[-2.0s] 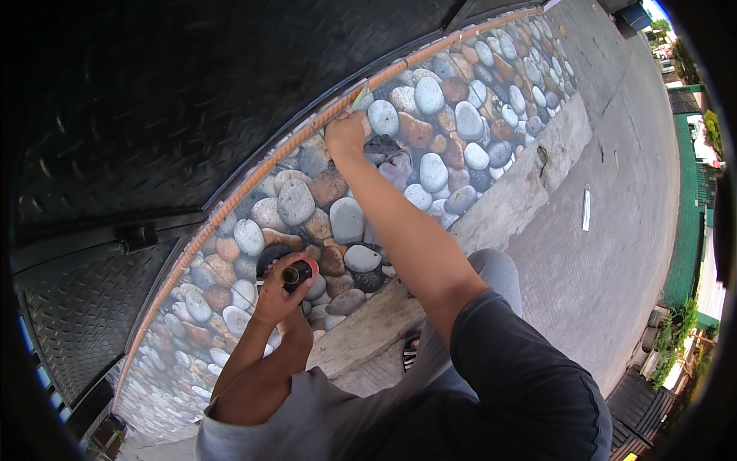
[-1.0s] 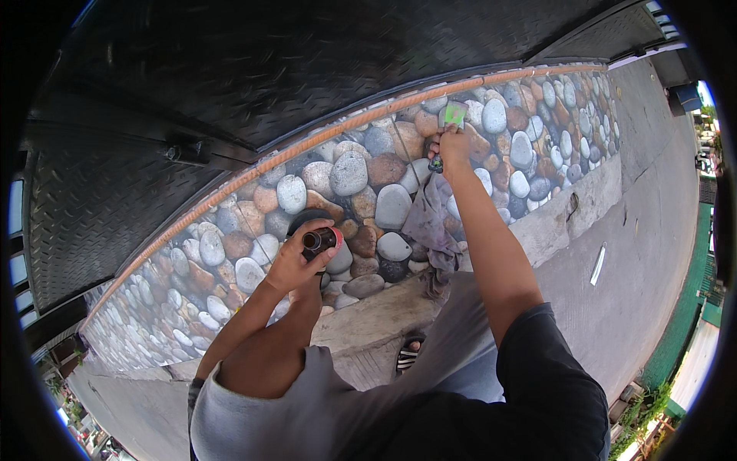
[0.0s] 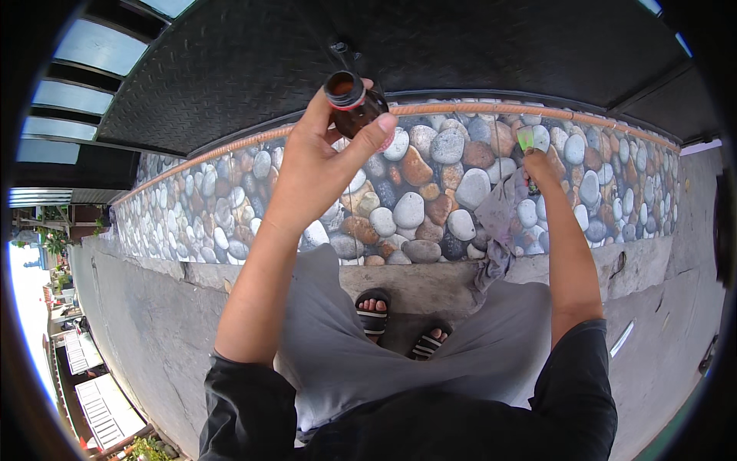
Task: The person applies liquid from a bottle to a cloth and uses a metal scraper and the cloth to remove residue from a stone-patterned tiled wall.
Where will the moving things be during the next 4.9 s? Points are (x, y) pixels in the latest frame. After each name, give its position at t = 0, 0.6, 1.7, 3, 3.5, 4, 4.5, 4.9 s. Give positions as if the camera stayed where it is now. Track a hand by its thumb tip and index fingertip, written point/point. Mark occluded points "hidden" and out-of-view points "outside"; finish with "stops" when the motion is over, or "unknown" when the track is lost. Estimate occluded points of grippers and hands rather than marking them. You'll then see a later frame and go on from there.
brown glass bottle with red label: (359, 109) (499, 142) (424, 128) (438, 133) (435, 132) (437, 134) stops
metal scraper with green blade label: (530, 156) (555, 174) (463, 178) stops
gray cloth rag: (497, 225) (497, 225) (499, 200) (495, 205) (505, 196) (487, 231) (488, 234) (494, 207)
left hand: (392, 123)/(371, 93) (518, 154)/(503, 129) (440, 131)/(423, 106) (452, 140)/(443, 113) (449, 138)/(439, 113) (450, 143)/(443, 117) (448, 149)/(437, 120) (451, 151)/(441, 122)
right hand: (524, 154)/(523, 163) (550, 181)/(561, 175) (514, 112)/(524, 111) (529, 117)/(542, 117) (496, 122)/(506, 117) (505, 116)/(513, 114) (511, 118)/(529, 114) (521, 118)/(538, 114)

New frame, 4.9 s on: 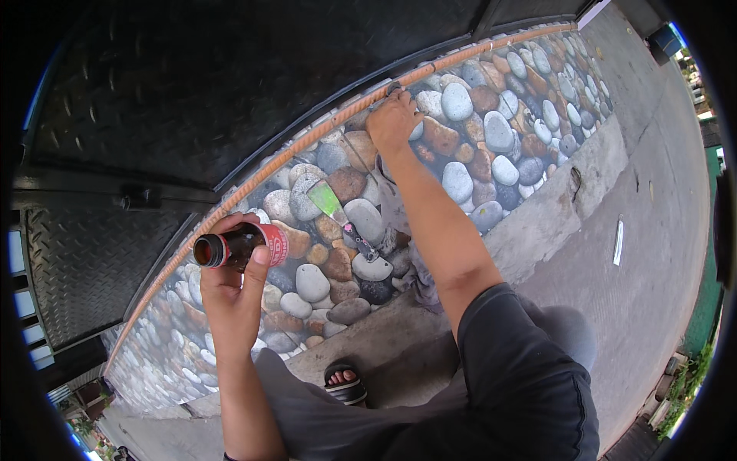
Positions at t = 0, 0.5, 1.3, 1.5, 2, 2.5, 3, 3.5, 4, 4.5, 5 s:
brown glass bottle with red label: (244, 247) (246, 254) (287, 232) (279, 231) (288, 229) (261, 251) (203, 343) (227, 348) (254, 319) (236, 328) (244, 323)
metal scraper with green blade label: (342, 220) (342, 220) (342, 220) (342, 220) (342, 220) (342, 220) (367, 222) (446, 94) (429, 94) (422, 91) (429, 89)
gray cloth rag: (402, 219) (416, 198) (425, 188) (428, 184) (433, 186) (441, 194) stops
left hand: (266, 249)/(242, 217) (267, 256)/(243, 224) (307, 236)/(283, 202) (305, 236)/(280, 202) (314, 233)/(291, 199) (284, 253)/(258, 222) (222, 345)/(193, 312) (250, 349)/(213, 314) (276, 322)/(245, 284) (257, 329)/(229, 294) (266, 327)/(236, 291)
right hand: (378, 107)/(396, 89) (415, 79)/(431, 69) (444, 73)/(451, 64) (454, 70)/(458, 64) (420, 85)/(439, 63) (360, 204)/(362, 184) (362, 221)/(363, 200) (442, 99)/(454, 82) (422, 108)/(431, 90) (414, 96)/(421, 85) (417, 94)/(422, 87)

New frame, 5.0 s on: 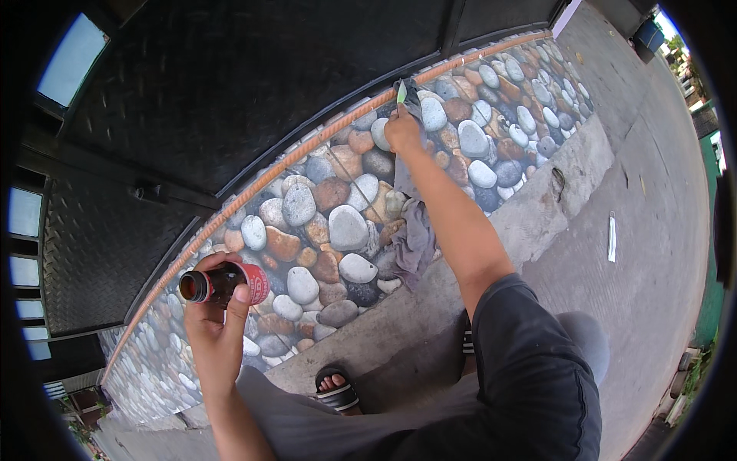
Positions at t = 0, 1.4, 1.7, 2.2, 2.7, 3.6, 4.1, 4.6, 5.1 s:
brown glass bottle with red label: (226, 285) (249, 270) (263, 267) (265, 311) (341, 202) (369, 130) (368, 128) (375, 135) (379, 149)
metal scraper with green blade label: (401, 107) (419, 105) (408, 112) (415, 120) (429, 120) (474, 125) (481, 154) stops
left hand: (243, 288)/(222, 258) (268, 278)/(246, 247) (288, 273)/(264, 242) (299, 307)/(255, 275) (360, 194)/(337, 186) (389, 124)/(374, 125) (388, 122)/(372, 126) (395, 129)/(376, 129) (395, 147)/(371, 138)
right hand: (389, 113)/(396, 106) (405, 124)/(410, 105) (410, 122)/(413, 108) (417, 134)/(415, 120) (433, 129)/(425, 116) (484, 142)/(478, 119) (493, 175)/(489, 146) (433, 107)/(435, 98) (411, 133)/(415, 121)

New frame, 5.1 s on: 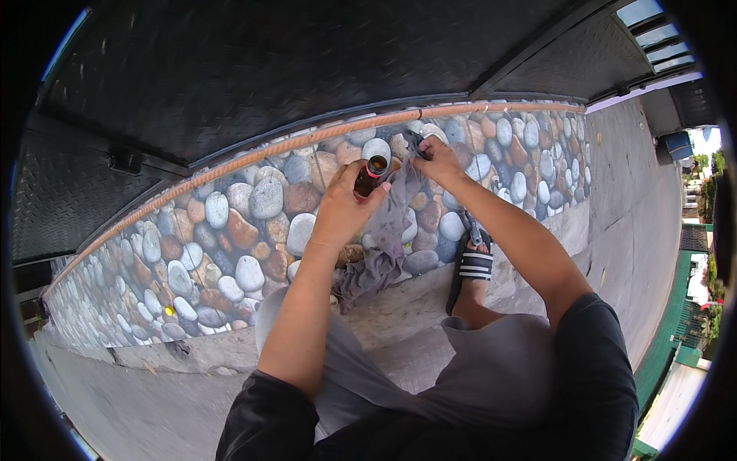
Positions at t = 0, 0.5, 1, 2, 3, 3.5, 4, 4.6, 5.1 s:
brown glass bottle with red label: (370, 180) (379, 177) (390, 178) (401, 186) (394, 188) stops
gray cloth rag: (388, 221) (393, 224) (397, 224) (397, 233) stops
left hand: (386, 186)/(366, 163) (397, 186)/(376, 164) (405, 187)/(387, 164) (407, 199)/(396, 173) (402, 203)/(390, 183) (400, 205)/(386, 185) stops
right hand: (409, 162)/(418, 149) (422, 163)/(424, 147) (428, 168)/(429, 166) (426, 173)/(422, 171) (421, 179)/(417, 175) (417, 180)/(413, 176) stops

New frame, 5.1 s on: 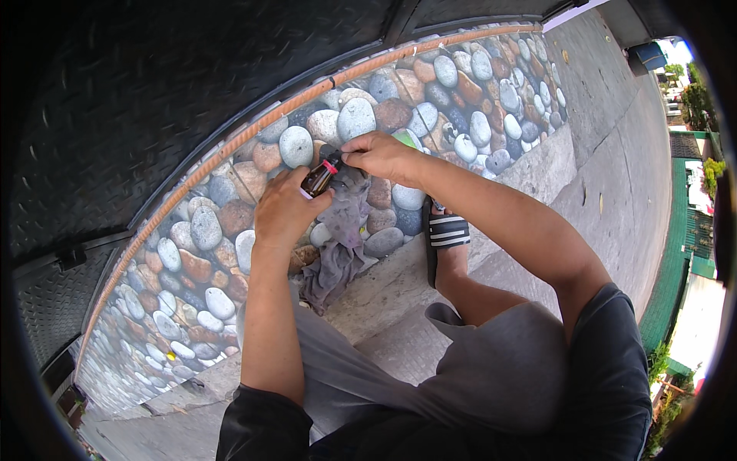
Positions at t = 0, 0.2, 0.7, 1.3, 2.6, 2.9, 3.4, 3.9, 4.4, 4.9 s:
brown glass bottle with red label: (319, 177) (320, 178) (308, 173) (261, 182) (222, 219) (229, 211) (234, 209) (231, 207) (226, 214) (218, 219)
gray cloth rag: (342, 226) (343, 226) (342, 217) (364, 198) (376, 173) (380, 174) (382, 172) (378, 189) stops
left hand: (329, 195)/(309, 182) (331, 195)/(310, 183) (325, 183)/(305, 176) (278, 187)/(257, 180) (240, 214)/(229, 217) (247, 207)/(234, 209) (252, 206)/(239, 205) (250, 206)/(236, 202) (246, 212)/(230, 207) (238, 217)/(222, 212)
right hand: (342, 160)/(340, 160) (343, 161)/(340, 161) (351, 139)/(343, 138) (336, 81)/(340, 78) (414, 53)/(418, 54) (410, 55)/(415, 55) (409, 55)/(417, 55) (339, 82)/(342, 80) (339, 89)/(342, 86) (336, 81)/(339, 80)

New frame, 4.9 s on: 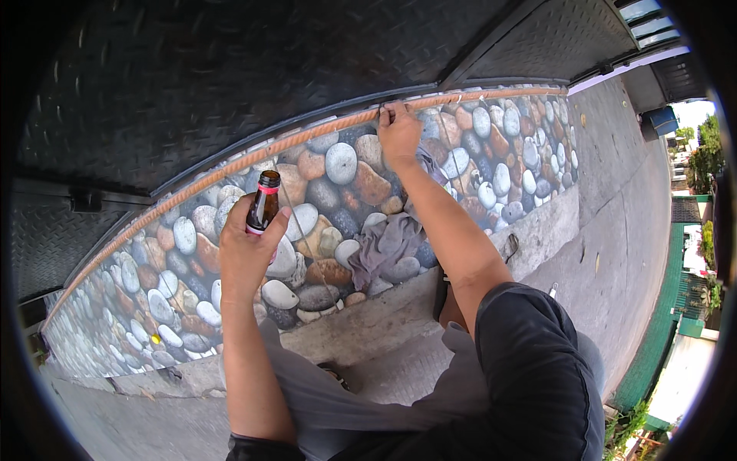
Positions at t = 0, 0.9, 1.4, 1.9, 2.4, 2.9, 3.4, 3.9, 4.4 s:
brown glass bottle with red label: (264, 209) (261, 209) (260, 198) (244, 228) (270, 225) (263, 224) (263, 225) (272, 221) (264, 223)
gray cloth rag: (402, 222) (402, 223) (414, 201) (431, 188) (428, 184) (428, 187) stops
left hand: (286, 212)/(267, 204) (282, 211)/(264, 205) (280, 200)/(263, 196) (259, 224)/(240, 208) (283, 225)/(263, 209) (277, 222)/(257, 207) (280, 225)/(259, 208) (286, 221)/(268, 201) (281, 223)/(261, 207)
right hand: (388, 111)/(390, 110) (388, 115)/(391, 111) (480, 109)/(481, 108) (485, 100)/(489, 101) (480, 99)/(484, 101) (474, 102)/(476, 102) (471, 99)/(473, 99) (455, 104)/(457, 102) (481, 104)/(485, 102)

